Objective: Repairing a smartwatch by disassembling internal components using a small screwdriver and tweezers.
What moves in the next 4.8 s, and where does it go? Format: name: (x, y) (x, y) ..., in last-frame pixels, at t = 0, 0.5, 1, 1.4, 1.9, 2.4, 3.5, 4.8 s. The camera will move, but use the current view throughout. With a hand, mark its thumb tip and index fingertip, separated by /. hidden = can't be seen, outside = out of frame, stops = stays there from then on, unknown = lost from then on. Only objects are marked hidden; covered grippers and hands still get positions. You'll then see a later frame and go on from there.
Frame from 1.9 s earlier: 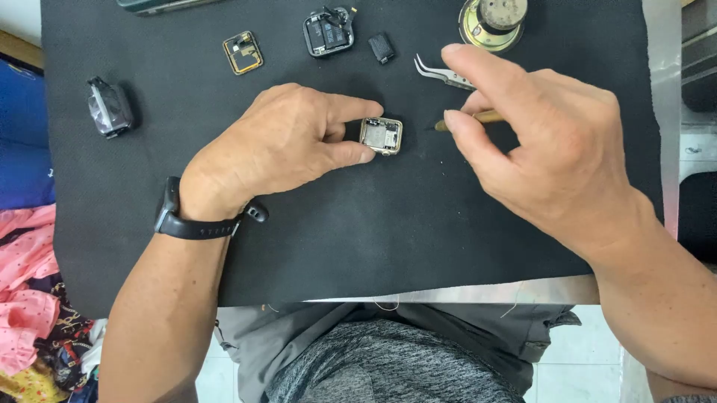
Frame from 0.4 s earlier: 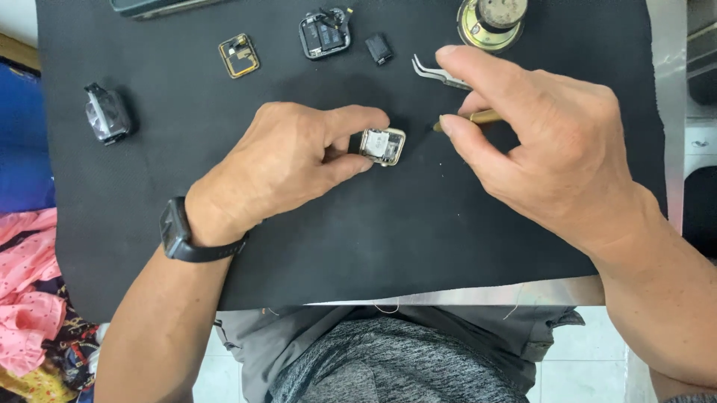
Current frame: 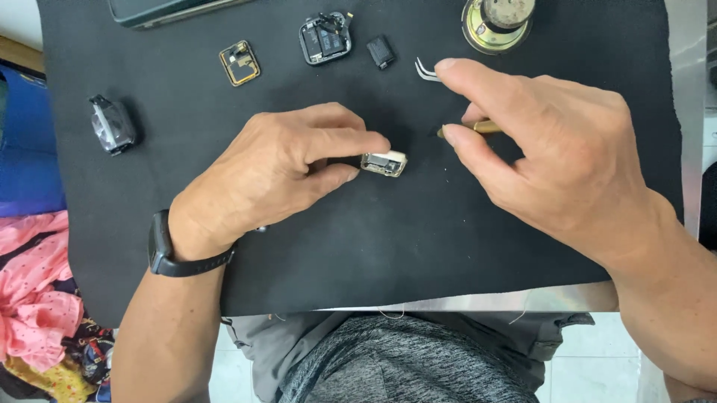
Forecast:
gold open smartwatch case: (383, 163) (370, 190) (382, 195) (384, 198) (382, 153) (397, 152) (410, 142) (415, 146)
gold precision screwdriver with purple band: (487, 127) (492, 122) (485, 113) (485, 113) (602, 133) (470, 182) (483, 179) (489, 181)
left hand: (350, 172)/(388, 148) (343, 175)/(390, 156) (377, 209)/(385, 181) (369, 208)/(393, 183) (360, 146)/(365, 152) (365, 140)/(375, 140) (390, 137)/(392, 113) (399, 150)/(392, 119)
right hand: (462, 107)/(452, 75) (461, 103)/(458, 70) (493, 66)/(475, 10) (485, 76)/(479, 22) (530, 107)/(553, 41) (413, 178)/(415, 114) (443, 134)/(438, 134) (444, 140)/(440, 137)

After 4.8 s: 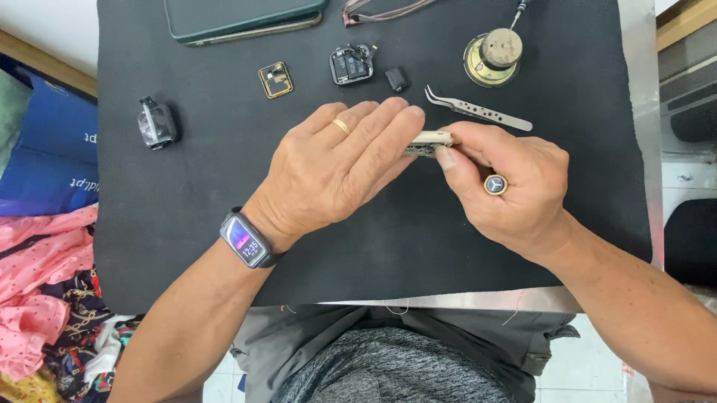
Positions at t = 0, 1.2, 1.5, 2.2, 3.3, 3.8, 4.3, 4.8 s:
gold precision screwdriver with purple band: (487, 177) (484, 178) (484, 179) (486, 175) (486, 164) (487, 162) (485, 163) (487, 174)
left hand: (415, 145)/(414, 114) (415, 138)/(413, 114) (414, 143)/(411, 114) (415, 140)/(408, 109) (417, 176)/(421, 129) (419, 174)/(422, 128) (417, 169)/(419, 129) (411, 158)/(409, 124)
right hand: (451, 142)/(448, 139) (448, 143)/(442, 139) (448, 145)/(444, 138) (447, 144)/(443, 140) (446, 140)/(435, 125) (446, 138)/(435, 122) (445, 140)/(430, 122) (431, 166)/(431, 129)

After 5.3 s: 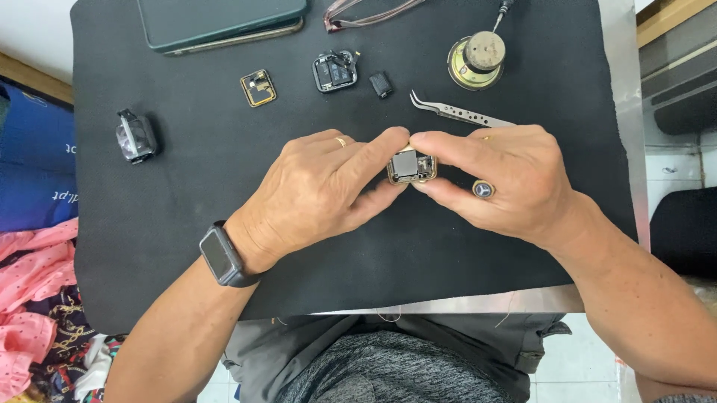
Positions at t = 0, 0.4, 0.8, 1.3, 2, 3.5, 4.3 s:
gold precision screwdriver with purple band: (479, 185) (479, 184) (474, 185) (484, 195) (485, 194) (479, 188) (464, 181)
left hand: (399, 171)/(401, 134) (398, 170)/(399, 134) (398, 171)/(398, 137) (398, 171)/(404, 140) (399, 173)/(404, 137) (388, 160)/(409, 143) (386, 160)/(406, 148)
right hand: (417, 170)/(421, 142) (418, 167)/(419, 141) (419, 166)/(417, 143) (421, 168)/(426, 151) (422, 166)/(431, 153) (424, 143)/(431, 142) (420, 158)/(413, 153)

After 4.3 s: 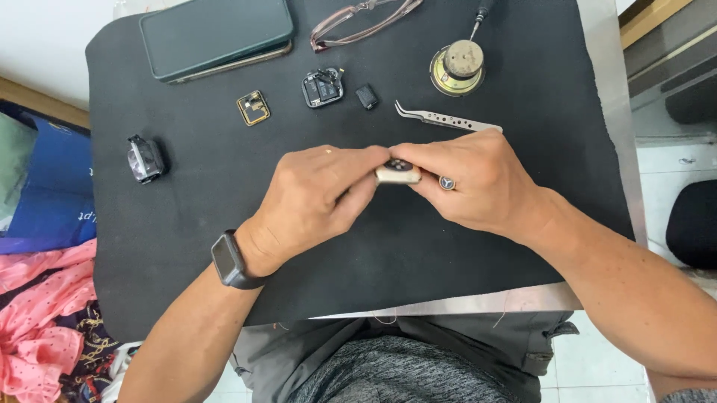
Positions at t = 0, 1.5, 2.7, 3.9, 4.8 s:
gold open smartwatch case: (398, 171) (392, 149) (373, 156) stops
gold precision screwdriver with purple band: (446, 182) (451, 168) (525, 99) (524, 79) (536, 46)
left hand: (368, 167)/(385, 155) (373, 162)/(381, 134) (365, 150)/(360, 162) (352, 147)/(361, 169) (352, 143)/(331, 173)
right hand: (403, 163)/(396, 158) (406, 150)/(399, 146) (491, 121)/(493, 88) (517, 80)/(520, 33) (529, 40)/(556, 2)

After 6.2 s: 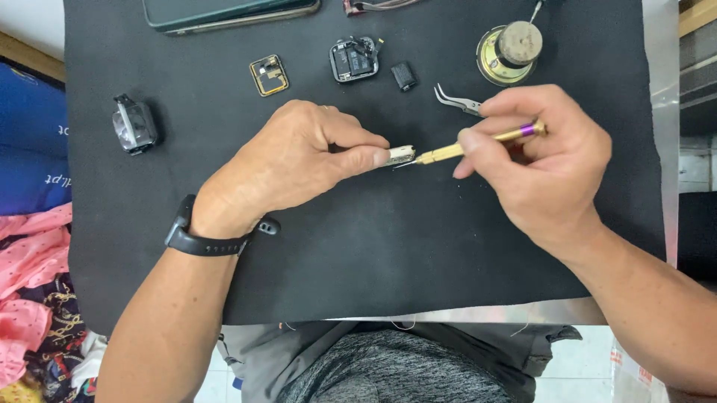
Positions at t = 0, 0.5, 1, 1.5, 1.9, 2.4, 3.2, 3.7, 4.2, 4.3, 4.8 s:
gold precision screwdriver with purple band: (473, 144) (458, 150) (456, 155) (454, 156) (452, 159) (451, 161) (450, 162) (444, 169) (438, 175) stops
left hand: (387, 156)/(393, 164) (381, 149)/(381, 166) (380, 144)/(347, 173) (377, 136)/(339, 170) (381, 134)/(357, 171) (380, 133)/(361, 170) (381, 136)/(356, 169) (381, 134)/(350, 171) (381, 132)/(367, 170) (379, 132)/(358, 171) (380, 133)/(354, 172)
right hand: (464, 128)/(485, 111) (451, 135)/(468, 129) (446, 139)/(461, 141) (443, 144)/(460, 139) (443, 146)/(456, 148) (444, 146)/(454, 151) (442, 149)/(447, 149) (435, 159)/(436, 165) (432, 165)/(432, 173) stops

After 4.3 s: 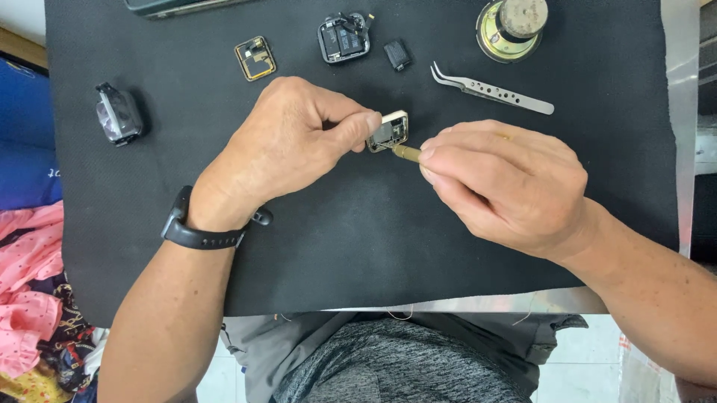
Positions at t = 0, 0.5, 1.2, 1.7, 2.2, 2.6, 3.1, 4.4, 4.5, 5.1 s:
gold precision screwdriver with purple band: (437, 161) (436, 163) (436, 161) (435, 163) (433, 162) (431, 163) (430, 165) (424, 170) (425, 171) (430, 164)
left hand: (375, 116)/(354, 158) (375, 117)/(349, 158) (376, 115)/(342, 158) (375, 115)/(346, 157) (376, 115)/(345, 158) (372, 113)/(352, 159) (376, 114)/(360, 153) (370, 115)/(339, 159) (367, 115)/(336, 158) (367, 117)/(326, 152)
right hand: (428, 150)/(429, 158) (428, 154)/(428, 163) (430, 148)/(428, 161) (431, 152)/(426, 163) (444, 151)/(423, 167) (446, 150)/(425, 171) (438, 157)/(422, 174) (427, 174)/(415, 186) (427, 171)/(417, 186) (450, 154)/(428, 172)

